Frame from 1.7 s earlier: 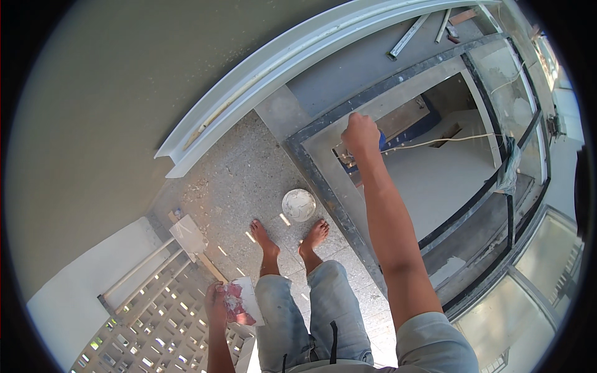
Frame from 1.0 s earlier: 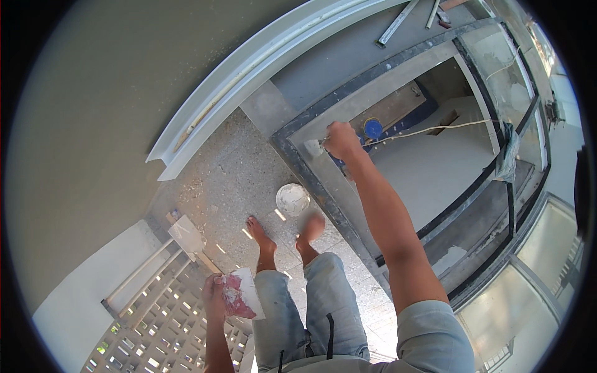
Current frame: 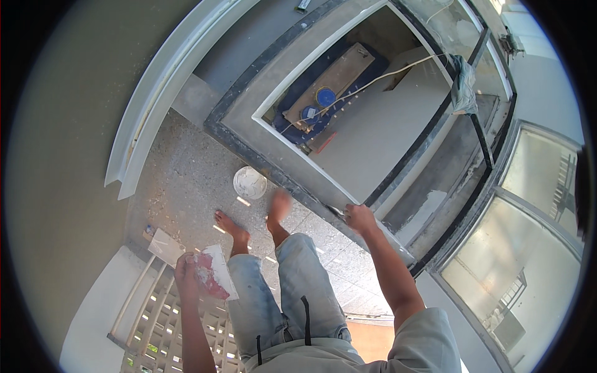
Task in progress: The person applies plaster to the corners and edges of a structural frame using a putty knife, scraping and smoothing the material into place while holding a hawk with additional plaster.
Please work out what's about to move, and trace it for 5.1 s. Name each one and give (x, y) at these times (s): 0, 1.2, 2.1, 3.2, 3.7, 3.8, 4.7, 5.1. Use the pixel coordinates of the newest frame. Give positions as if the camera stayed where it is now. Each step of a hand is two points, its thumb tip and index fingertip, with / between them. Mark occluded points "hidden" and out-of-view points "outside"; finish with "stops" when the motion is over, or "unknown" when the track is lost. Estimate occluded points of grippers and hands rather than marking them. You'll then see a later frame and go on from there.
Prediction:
red wide plaster scraper: (214, 273) (217, 283) (207, 282) (253, 227) (257, 224) (251, 228) (228, 208) (214, 203)
metal putty knife with handle: (337, 212) (323, 176) (325, 158) (249, 183) (243, 190) (238, 190) (239, 217) (248, 191)
left hand: (189, 259)/(191, 255) (193, 267)/(197, 263) (189, 269)/(191, 264) (258, 212)/(259, 207) (256, 208)/(256, 206) (250, 208)/(251, 209) (218, 194)/(221, 195) (200, 196)/(203, 193)
right hand: (351, 214)/(353, 209) (335, 177)/(334, 172) (335, 163)/(339, 158) (253, 204)/(260, 189) (255, 203)/(254, 201) (259, 204)/(256, 202) (266, 234)/(260, 221) (260, 213)/(261, 199)

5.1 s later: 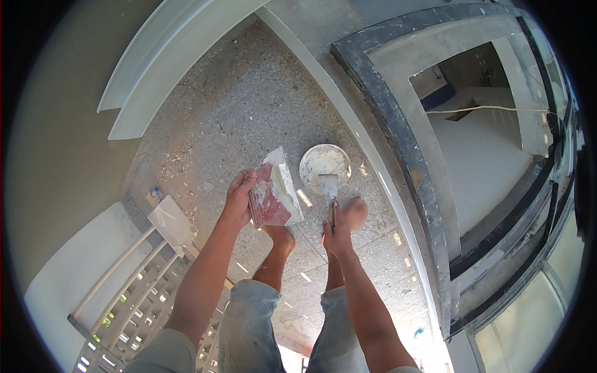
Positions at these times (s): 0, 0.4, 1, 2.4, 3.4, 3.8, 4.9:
red wide plaster scraper: (274, 193) (321, 205) (459, 255) (414, 196) (416, 201) (476, 191) (425, 205)
left hand: (255, 174)/(260, 171) (300, 224)/(301, 202) (459, 267)/(453, 241) (396, 90)/(342, 32) (402, 84)/(341, 34) (404, 80)/(344, 31) unknown
right hand: (329, 223)/(337, 205) (321, 258)/(344, 231) (458, 267)/(478, 257) (426, 211)/(430, 208) (425, 217)/(430, 216) (473, 207)/(476, 210) (437, 219)/(439, 219)

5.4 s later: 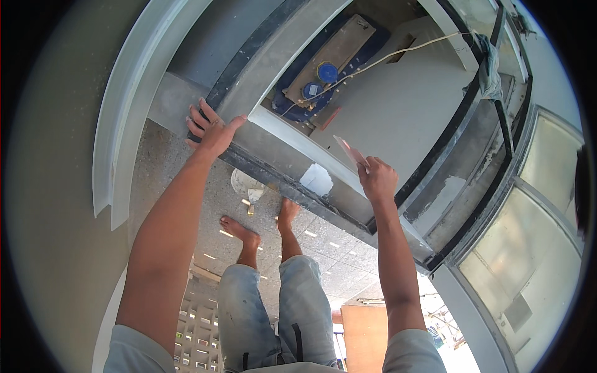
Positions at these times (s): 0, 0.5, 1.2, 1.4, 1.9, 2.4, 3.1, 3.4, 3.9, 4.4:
red wide plaster scraper: (352, 154) (335, 185) (329, 182) (361, 164) (355, 194) (338, 204) (355, 212) (387, 179) (348, 209) (361, 212)
right hand: (360, 166)/(364, 168) (348, 190)/(353, 188) (343, 190)/(347, 191) (368, 179)/(371, 180) (367, 197)/(373, 196) (353, 209)/(354, 204) (369, 213)/(366, 208) (392, 192)/(392, 189) (363, 217)/(361, 208) (373, 217)/(370, 213)

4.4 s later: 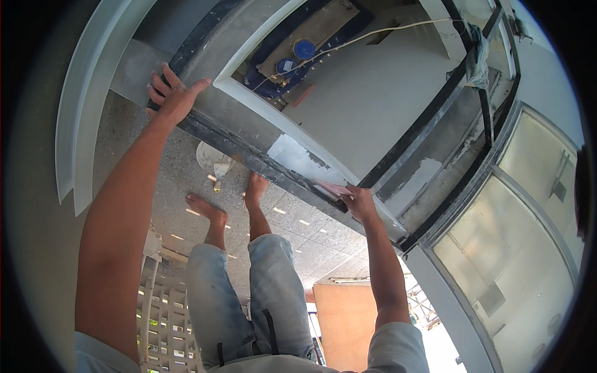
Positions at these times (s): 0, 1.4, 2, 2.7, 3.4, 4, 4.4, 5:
red wide plaster scraper: (333, 189) (309, 180) (320, 185) (354, 194) (286, 127) (326, 159) (331, 181) (330, 150)
right hand: (346, 195)/(342, 191) (326, 188)/(325, 182) (336, 190)/(334, 185) (366, 188)/(365, 185) (315, 133)/(312, 132) (337, 160)/(344, 156) (347, 184)/(344, 180) (341, 157)/(342, 150)

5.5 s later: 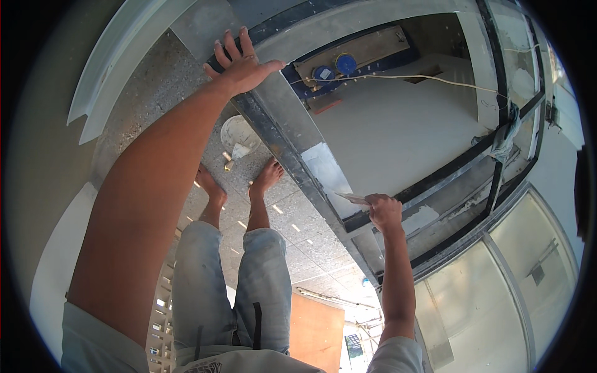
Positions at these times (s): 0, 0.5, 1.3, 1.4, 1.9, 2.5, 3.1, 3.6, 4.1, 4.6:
red wide plaster scraper: (354, 199) (349, 202) (359, 99) (354, 93) (340, 132) (290, 276) (327, 298) (311, 301) (307, 302) (301, 299)
right hand: (370, 200)/(370, 198) (363, 201)/(364, 201) (352, 109)/(355, 105) (353, 99)/(351, 98) (335, 137)/(342, 133) (287, 283)/(293, 281) (323, 303)/(326, 299) (310, 304)/(311, 301) (305, 306)/(307, 302) (299, 304)/(300, 300)

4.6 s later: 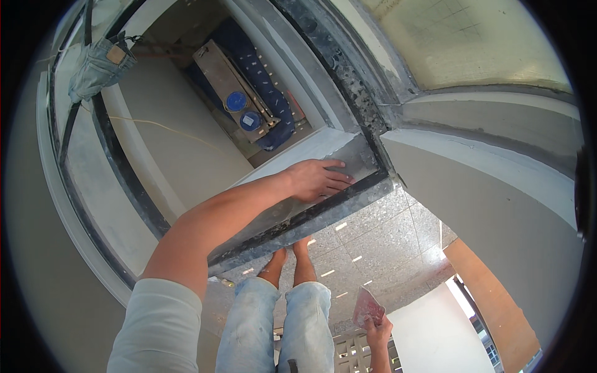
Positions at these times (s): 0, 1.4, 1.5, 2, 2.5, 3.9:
red wide plaster scraper: (368, 309) (360, 311) (362, 308) (370, 272) (278, 229) (277, 180)
left hand: (324, 195)/(341, 186) (295, 213)/(314, 202) (282, 220)/(300, 211) (173, 211)/(181, 202) (158, 183)/(129, 175) unknown
right hand: (367, 318)/(372, 309) (360, 318)/(364, 311) (362, 316)/(366, 309) (374, 284)/(374, 276) (301, 228)/(292, 224) (298, 189)/(282, 181)

